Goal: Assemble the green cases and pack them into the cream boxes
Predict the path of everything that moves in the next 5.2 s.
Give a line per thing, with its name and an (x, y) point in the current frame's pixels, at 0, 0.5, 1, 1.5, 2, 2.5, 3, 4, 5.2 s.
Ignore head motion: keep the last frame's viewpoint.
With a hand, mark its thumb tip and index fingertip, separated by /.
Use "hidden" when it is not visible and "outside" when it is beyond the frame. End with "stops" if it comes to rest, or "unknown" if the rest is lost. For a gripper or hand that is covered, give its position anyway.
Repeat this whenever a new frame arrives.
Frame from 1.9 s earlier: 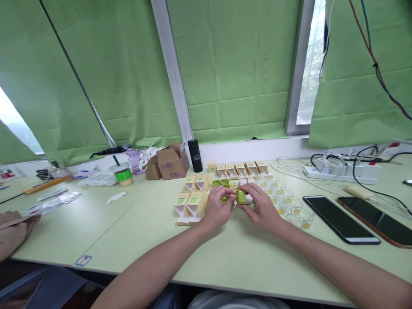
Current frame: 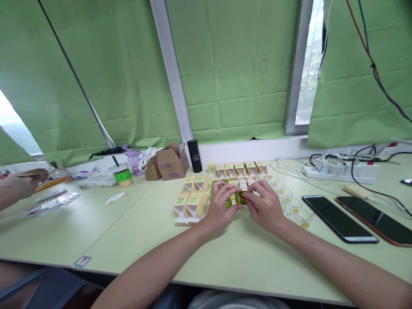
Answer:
green plastic case shell: (238, 198) (238, 198) (238, 198) (237, 196) (236, 195) (230, 188) (228, 184) (228, 184) (222, 181)
left hand: (242, 205)/(243, 192) (242, 205)/(244, 191) (241, 202)/(243, 190) (238, 200)/(241, 189) (237, 200)/(240, 188) (229, 193)/(230, 182) (228, 190)/(226, 178) (229, 191)/(226, 178) (218, 178)/(223, 184)
right hand: (246, 196)/(240, 198) (247, 196)/(242, 200) (246, 195)/(242, 199) (246, 195)/(243, 200) (246, 195)/(242, 200) (245, 197)/(241, 200) (243, 202)/(242, 206) (243, 202)/(243, 205) (237, 225)/(243, 229)

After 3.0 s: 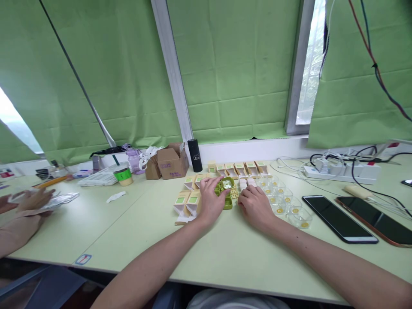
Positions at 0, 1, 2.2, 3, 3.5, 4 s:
green plastic case shell: (227, 184) (228, 183) (222, 180) (222, 201) (231, 211) (230, 212)
left hand: (228, 189)/(225, 177) (229, 190)/(226, 178) (217, 178)/(223, 183) (228, 201)/(228, 205) (232, 217)/(229, 218) (232, 217)/(229, 211)
right hand: (243, 202)/(242, 205) (243, 201)/(243, 205) (236, 224)/(242, 228) stops

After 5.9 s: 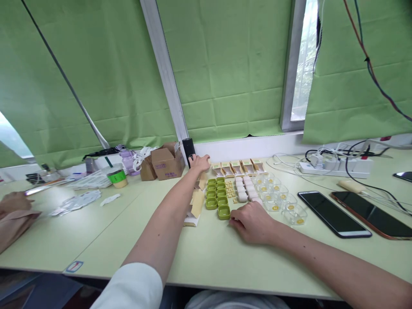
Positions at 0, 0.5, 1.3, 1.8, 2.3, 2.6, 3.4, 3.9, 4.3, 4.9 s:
cream cardboard box: (206, 166) (226, 173) (248, 217) (245, 216) (245, 217) (244, 218) (245, 216) (236, 198) (231, 192) (233, 192)
left hand: (211, 165)/(209, 159) (221, 173)/(225, 167) (244, 225)/(251, 200) (232, 212)/(237, 198) (243, 226)/(241, 203) (234, 220)/(237, 201) (252, 230)/(240, 210) (238, 207)/(230, 191) (223, 199)/(232, 190) (229, 201)/(237, 193)
right hand: (233, 221)/(239, 226) (247, 185)/(245, 188) (253, 191)/(250, 196) (252, 194)/(248, 197) (252, 195)/(243, 194) (250, 194)/(245, 195) (252, 190)/(249, 192) (255, 188)/(250, 186) (251, 196)/(245, 193) (243, 203)/(241, 181)

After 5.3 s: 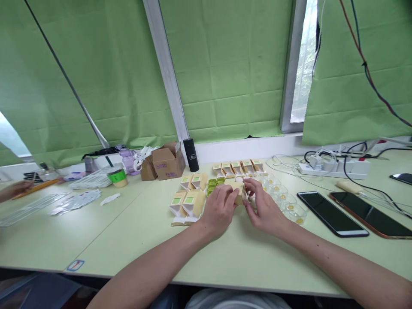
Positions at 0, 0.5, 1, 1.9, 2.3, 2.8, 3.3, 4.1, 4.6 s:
left hand: (235, 200)/(239, 192) (235, 201)/(240, 193) (235, 202)/(240, 192) (229, 201)/(234, 191) (229, 202)/(235, 183) (230, 201)/(233, 182) (230, 201)/(232, 182) (231, 202)/(236, 184) (235, 204)/(240, 187)
right hand: (246, 201)/(244, 181) (246, 202)/(243, 182) (245, 202)/(243, 183) (257, 186)/(257, 174) (261, 189)/(250, 182) (252, 195)/(240, 188) (248, 199)/(239, 192) (246, 200)/(239, 190) (243, 195)/(243, 198)

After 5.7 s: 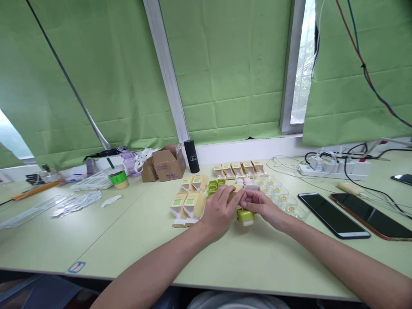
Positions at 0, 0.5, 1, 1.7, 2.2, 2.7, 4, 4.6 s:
cream cardboard box: (234, 197) (233, 188) (229, 184) (220, 183) (223, 184) (227, 186) (231, 178) (232, 177)
green case with white insert: (245, 217) (254, 204) (255, 230) (245, 209) stops
clear plastic cover with yellow dot: hidden (242, 197) (243, 218) stops
left hand: (233, 202)/(244, 190) (220, 195)/(231, 180) (219, 193)/(224, 177) (220, 187)/(214, 173) (220, 187)/(217, 177) (221, 184)/(219, 177) (232, 189)/(227, 176) (231, 194)/(227, 175)
right hand: (240, 203)/(246, 205) (246, 194)/(246, 197) (252, 219)/(250, 227) (246, 201)/(247, 204) (248, 197)/(244, 196) (233, 189)/(230, 187) (234, 180)/(233, 180) (234, 179)/(234, 182)

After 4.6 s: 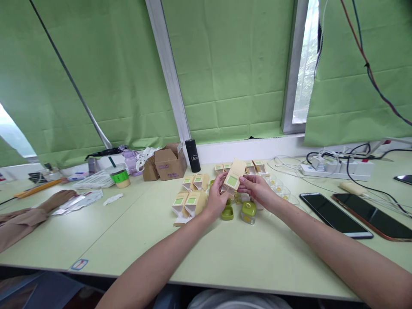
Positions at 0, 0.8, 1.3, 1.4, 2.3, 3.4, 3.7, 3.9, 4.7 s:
cream cardboard box: (234, 176) (236, 175) (235, 175) (235, 175) (235, 175) (234, 176) (241, 180) (241, 182) (229, 157)
left hand: (234, 193)/(229, 173) (228, 187)/(226, 176) (221, 184)/(226, 176) (221, 185)/(225, 176) (232, 192)/(226, 176) (228, 180)/(225, 179) (227, 189)/(233, 187) (227, 191)/(235, 190) (218, 167)/(218, 165)
right hand: (237, 178)/(237, 180) (241, 175)/(239, 179) (240, 175)/(239, 179) (240, 175)/(239, 179) (240, 175)/(239, 179) (236, 181)/(237, 179) (241, 178)/(243, 171) (247, 176)/(246, 172) (241, 176)/(242, 173)

